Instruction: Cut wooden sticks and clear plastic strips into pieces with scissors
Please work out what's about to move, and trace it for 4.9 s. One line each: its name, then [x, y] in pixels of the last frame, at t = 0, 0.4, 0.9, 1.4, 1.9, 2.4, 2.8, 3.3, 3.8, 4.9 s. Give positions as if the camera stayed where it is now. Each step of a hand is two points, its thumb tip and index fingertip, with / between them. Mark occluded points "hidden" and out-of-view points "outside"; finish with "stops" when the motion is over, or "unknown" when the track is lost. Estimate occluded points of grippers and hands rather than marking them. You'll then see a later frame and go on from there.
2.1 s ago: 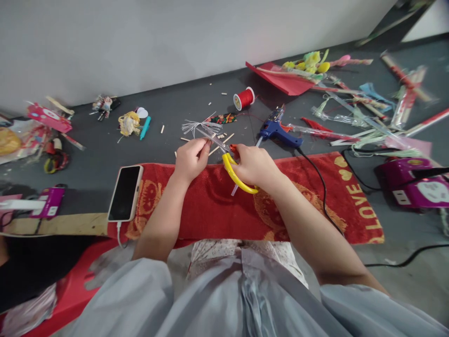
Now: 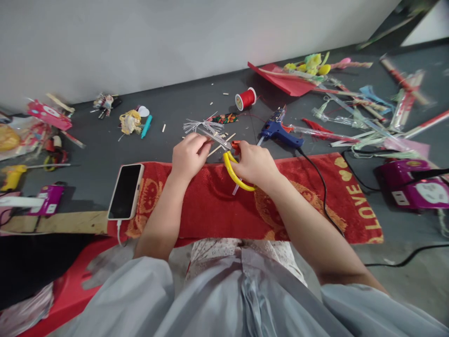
left hand: [210, 142]/[211, 142] [209, 142]/[210, 143] [209, 142]/[212, 144] [210, 143]/[212, 149] [210, 142]/[211, 149] [210, 142]/[211, 146] [211, 139]/[209, 152] [210, 144]/[210, 155] [209, 145]/[213, 151] [210, 140]/[211, 149]
right hand: [225, 157]/[236, 155] [225, 157]/[235, 154] [224, 158]/[235, 152] [219, 160]/[234, 150] [224, 159]/[234, 153] [225, 159]/[235, 159] [222, 158]/[234, 156] [217, 162]/[232, 154] [219, 162]/[230, 154] [222, 165]/[232, 152]

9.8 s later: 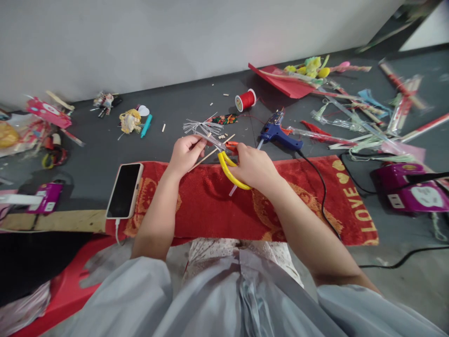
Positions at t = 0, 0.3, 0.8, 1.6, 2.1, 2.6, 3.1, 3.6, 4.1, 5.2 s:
thin wooden stick: [206, 139] [206, 140] [203, 141] [200, 147] [193, 158] [191, 160] [192, 160] [205, 140] [200, 149] [206, 142]
right hand: [223, 162]/[234, 154] [223, 162]/[234, 154] [220, 161]/[231, 152] [217, 162]/[228, 151] [213, 163]/[227, 153] [215, 163]/[229, 161] [220, 163]/[232, 161] stops

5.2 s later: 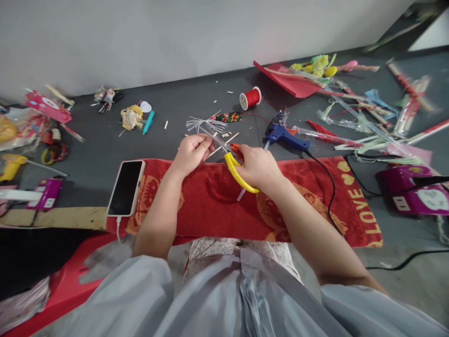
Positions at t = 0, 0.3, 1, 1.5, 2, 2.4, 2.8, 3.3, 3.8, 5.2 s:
yellow and orange handled scissors: [231, 157] [230, 156] [230, 157] [233, 156] [234, 154] [233, 153] [233, 155] [234, 155] [236, 153] [252, 129]
thin wooden stick: [211, 139] [210, 140] [197, 162] [209, 144] [215, 135] [211, 140] [214, 139] [216, 138] [214, 139] [200, 92]
left hand: [216, 136]/[212, 152] [215, 136]/[210, 153] [215, 149]/[202, 159] [215, 137]/[215, 149] [217, 139]/[216, 148] [216, 140]/[212, 157] [217, 139]/[213, 157] [219, 139]/[220, 149] [218, 138]/[216, 150] [201, 96]/[202, 96]
right hand: [227, 160]/[237, 161] [226, 159]/[235, 154] [226, 163]/[229, 150] [227, 158]/[238, 158] [229, 155]/[240, 156] [226, 157]/[235, 146] [230, 156]/[238, 151] [230, 158]/[242, 158] [233, 156]/[241, 162] [238, 132]/[247, 146]

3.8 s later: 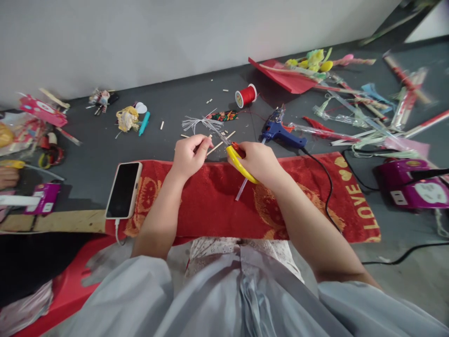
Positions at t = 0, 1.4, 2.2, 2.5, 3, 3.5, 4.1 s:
yellow and orange handled scissors: [232, 153] [246, 128] stops
thin wooden stick: [208, 139] [194, 92] [201, 103] [208, 129] [208, 133] [214, 134] [216, 135]
left hand: [212, 138]/[211, 150] [196, 96]/[197, 96] [206, 113]/[201, 115] [213, 133]/[208, 142] [209, 138]/[210, 138] [214, 137]/[212, 140] [215, 137]/[213, 144]
right hand: [229, 155]/[237, 161] [233, 131]/[243, 145] [234, 134]/[243, 146] [234, 135]/[242, 146] [232, 135]/[244, 146] stops

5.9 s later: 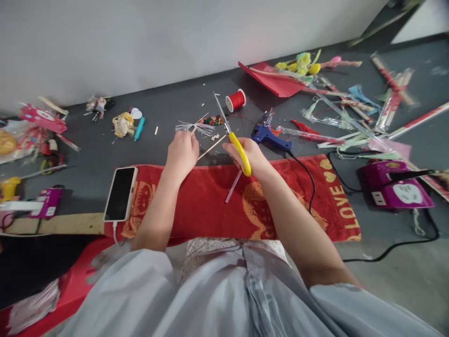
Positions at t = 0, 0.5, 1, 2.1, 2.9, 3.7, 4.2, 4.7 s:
yellow and orange handled scissors: [233, 138] [223, 148] [223, 154] [220, 160] [219, 159] [223, 147] [220, 148] [219, 151]
thin wooden stick: [196, 126] [189, 139] [192, 140] [195, 142] [196, 141] [177, 132] [172, 131] [169, 137]
left hand: [193, 137]/[195, 138] [187, 144]/[191, 146] [191, 144]/[195, 148] [195, 145]/[200, 149] [195, 145]/[198, 153] [208, 163]/[206, 153] [234, 186]/[217, 139] [236, 185]/[214, 139]
right hand: [218, 143]/[232, 152] [213, 156]/[232, 157] [213, 156]/[231, 152] [207, 165]/[225, 155] [208, 163]/[225, 157] [209, 149]/[221, 159] [205, 152]/[214, 158] [205, 154]/[215, 163]

